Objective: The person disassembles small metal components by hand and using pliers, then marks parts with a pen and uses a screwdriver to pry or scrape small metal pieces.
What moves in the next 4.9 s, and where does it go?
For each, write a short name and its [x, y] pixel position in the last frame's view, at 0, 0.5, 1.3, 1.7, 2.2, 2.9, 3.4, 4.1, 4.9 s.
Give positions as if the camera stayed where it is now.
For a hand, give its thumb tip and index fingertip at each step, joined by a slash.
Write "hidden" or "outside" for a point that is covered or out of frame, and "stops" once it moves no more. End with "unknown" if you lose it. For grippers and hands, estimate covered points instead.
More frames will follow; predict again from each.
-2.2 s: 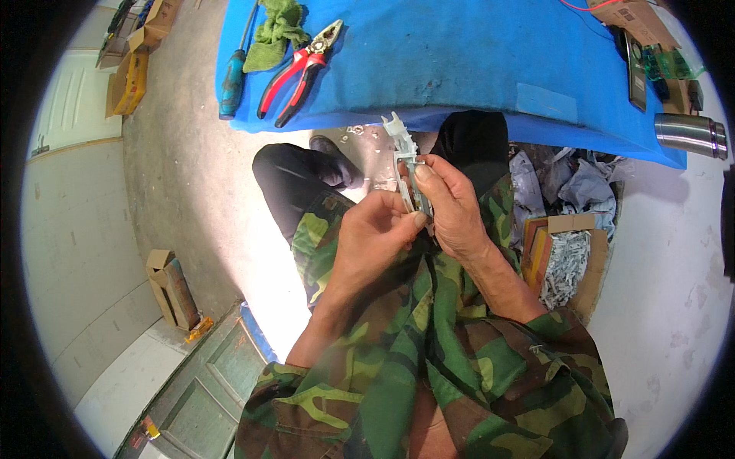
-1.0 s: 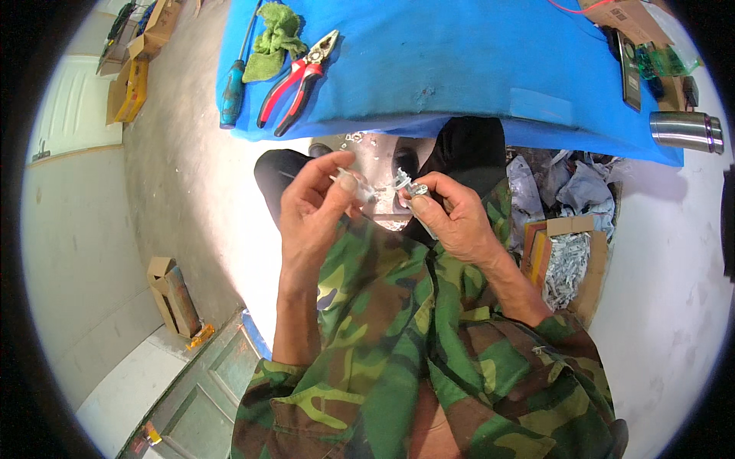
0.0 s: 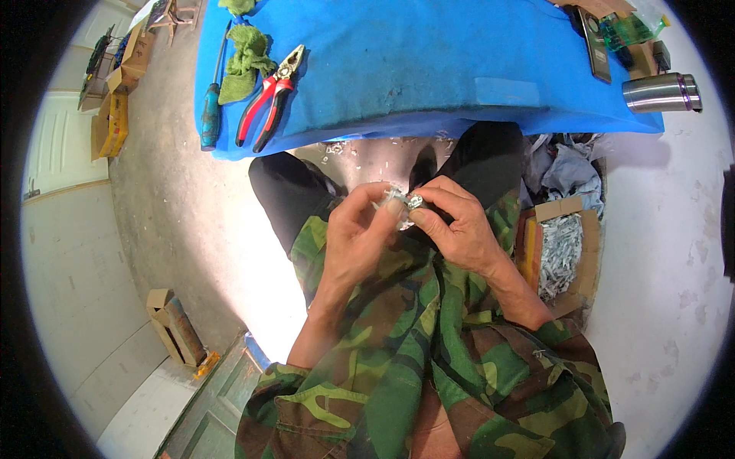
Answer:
silver metal damper bracket: [411, 203] [410, 202] [442, 208] [464, 208] [462, 186] [484, 192] [496, 229] [505, 259] [483, 265]
white plastic slider frame: [392, 202] [394, 199] [430, 204] [449, 210] [488, 171] [478, 206] [487, 232] [493, 257] [470, 268]
left hand: [394, 203]/[394, 195] [387, 197]/[383, 186] [425, 196]/[418, 192] [441, 201]/[437, 197] [505, 147]/[496, 132] [495, 192]/[480, 179] [500, 224]/[490, 206] [487, 246]/[492, 238] [465, 248]/[459, 238]
right hand: [415, 215]/[412, 196] [411, 213]/[412, 196] [437, 218]/[443, 207] [471, 219]/[464, 206] [469, 193]/[455, 195] [490, 190]/[474, 191] [500, 226]/[491, 213] [508, 265]/[498, 252] [499, 252]/[473, 233]

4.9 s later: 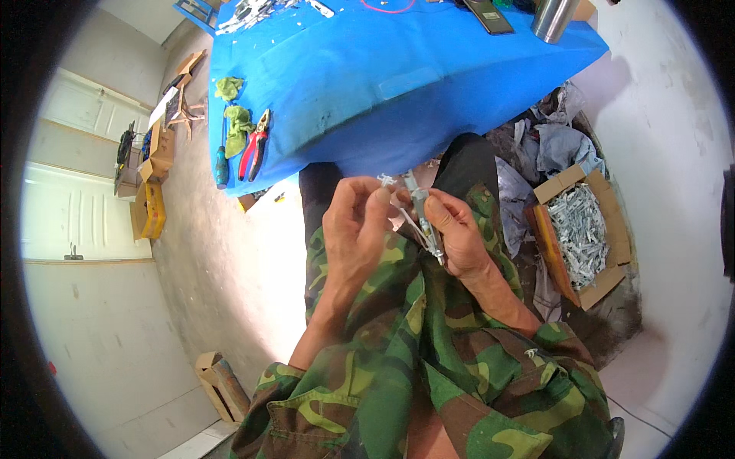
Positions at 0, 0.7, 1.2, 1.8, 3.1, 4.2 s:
silver metal damper bracket: [421, 213] [438, 203] [445, 196] [445, 191] [437, 183] [439, 178]
white plastic slider frame: [401, 212] [394, 219] [397, 216] [393, 199] [376, 215] [417, 261]
left hand: [382, 192]/[381, 190] [362, 203]/[364, 205] [369, 210]/[368, 210] [362, 199]/[359, 187] [409, 211]/[405, 210] [418, 240]/[420, 238]
right hand: [428, 195]/[402, 188] [441, 175]/[421, 179] [452, 168]/[435, 171] [455, 168]/[442, 164] [439, 170]/[432, 163] [439, 164]/[437, 156]

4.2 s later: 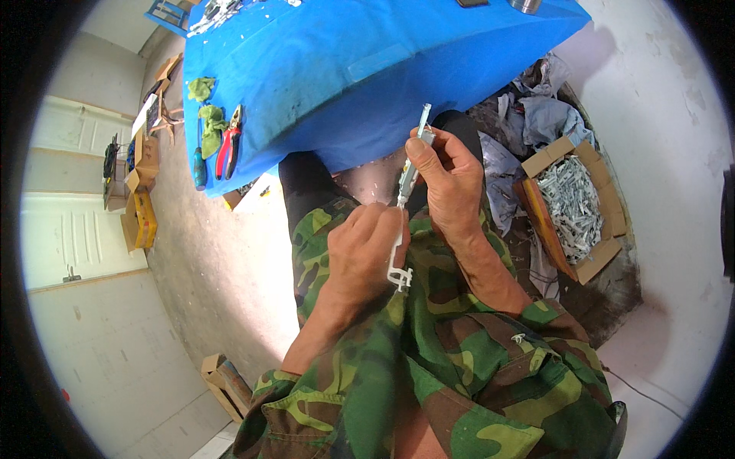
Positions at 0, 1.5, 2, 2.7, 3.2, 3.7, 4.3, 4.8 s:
silver metal damper bracket: [415, 157] [413, 156] [413, 156] [410, 156] [415, 156] [402, 161] [398, 154] [390, 146]
white plastic slider frame: [397, 246] [340, 210] [350, 219] [401, 144] [407, 142] [390, 154] [383, 151] [379, 147]
left hand: [398, 224]/[399, 222] [367, 199]/[377, 217] [377, 203]/[385, 217] [397, 209]/[388, 207] [396, 208]/[397, 215] [391, 199]/[380, 190] [380, 176]/[385, 171] [378, 166]/[387, 169]
right hand: [412, 143]/[411, 134] [425, 138]/[406, 130] [418, 143]/[407, 131] [415, 145]/[408, 133] [424, 141]/[409, 130] [403, 154]/[395, 147] [393, 160]/[394, 143] [383, 152]/[384, 142]

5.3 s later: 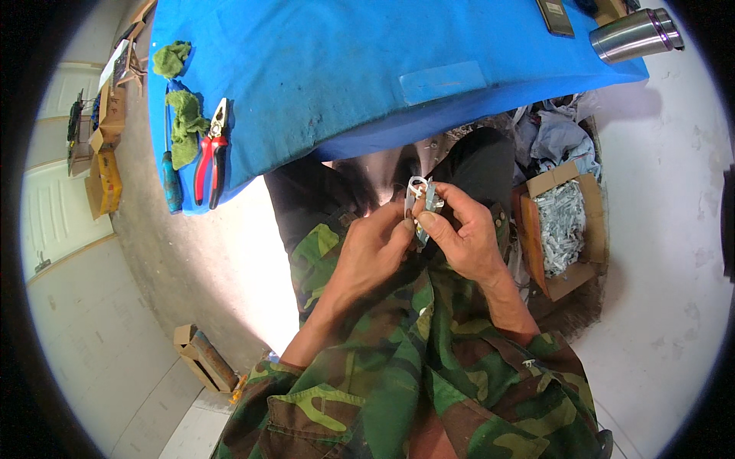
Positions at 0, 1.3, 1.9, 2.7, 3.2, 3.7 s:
silver metal damper bracket: [428, 207] [414, 219] [402, 262] [431, 214] [437, 219] [438, 216]
white plastic slider frame: [410, 200] [374, 208] [381, 221] [393, 211] [404, 222] [401, 225]
left hand: [409, 220]/[412, 222] [375, 201]/[378, 194] [380, 213]/[384, 200] [324, 229]/[293, 194] [250, 186]/[208, 151] [234, 187]/[221, 175]
right hand: [423, 217]/[418, 191] [417, 222]/[410, 196] [433, 236]/[411, 226] [433, 202]/[430, 197] [433, 212]/[432, 204] [433, 211]/[436, 206]

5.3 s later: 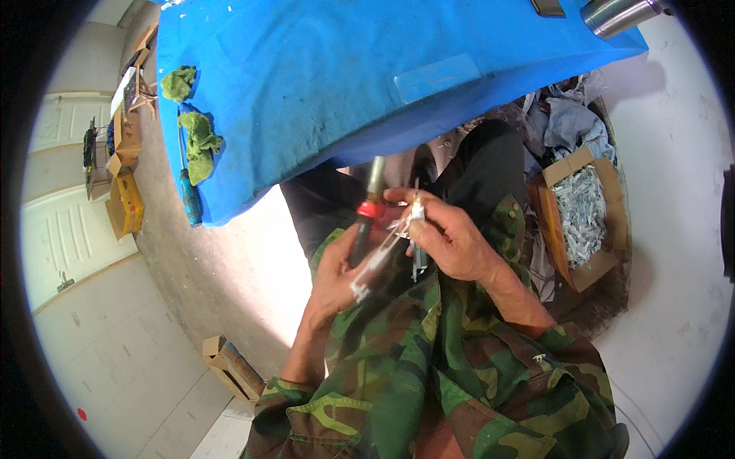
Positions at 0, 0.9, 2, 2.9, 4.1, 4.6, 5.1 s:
silver metal damper bracket: [418, 238] [441, 193] [430, 192] [429, 199] [428, 202] [427, 209] [432, 190]
white plastic slider frame: [380, 257] [411, 221] [408, 222] [410, 227] [409, 228] [403, 262] [409, 269]
red-handled pliers: [370, 211] [377, 222] [377, 218] [378, 223] [378, 231] [381, 257] [390, 264]
left hand: [385, 252]/[382, 237] [367, 264]/[367, 227] [361, 259]/[357, 230] [366, 255]/[350, 215] [367, 256]/[361, 221] [373, 276]/[376, 255] [390, 289]/[397, 289]
right hand: [413, 223]/[398, 212] [429, 194]/[442, 199] [422, 199]/[420, 205] [424, 204]/[425, 217] [424, 214]/[427, 222] [426, 221]/[419, 202] [427, 201]/[420, 188]

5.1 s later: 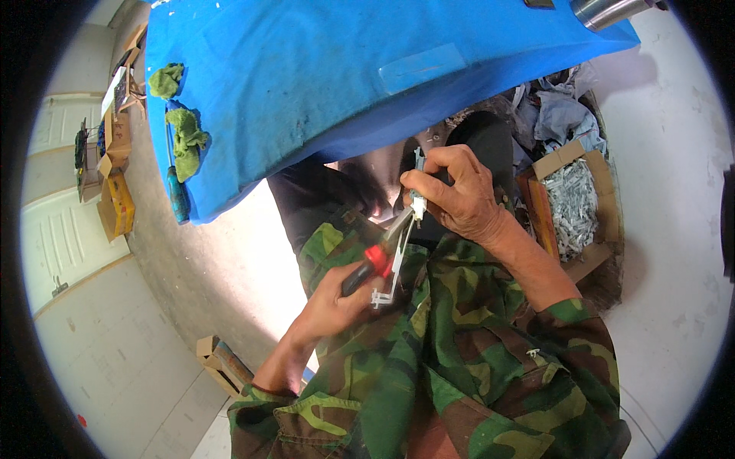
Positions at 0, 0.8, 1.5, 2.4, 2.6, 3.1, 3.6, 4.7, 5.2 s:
silver metal damper bracket: [419, 181] [418, 183] [452, 162] [457, 171] [456, 175] [469, 164] [511, 159] [566, 227] [562, 199]
white plastic slider frame: [397, 262] [406, 263] [394, 245] [415, 232] [422, 237] [434, 228] [404, 200] hidden hidden
red-handled pliers: [377, 257] [386, 256] [378, 240] [393, 234] [400, 238] [415, 225] [380, 211] [383, 206] [417, 202]
left hand: [378, 283]/[386, 283] [378, 277]/[378, 261] [385, 266]/[396, 269] [385, 256]/[380, 230] [395, 260]/[389, 234] [400, 251]/[392, 219] [373, 233]/[366, 206] [399, 229]/[384, 213] [429, 228]/[417, 209]
right hand: [414, 193]/[406, 179] [416, 185]/[405, 168] [440, 172]/[446, 150] [466, 142]/[458, 139] [483, 124]/[468, 133] [506, 113]/[503, 127] [537, 121]/[532, 132] [581, 201]/[575, 198] [586, 175]/[577, 170]

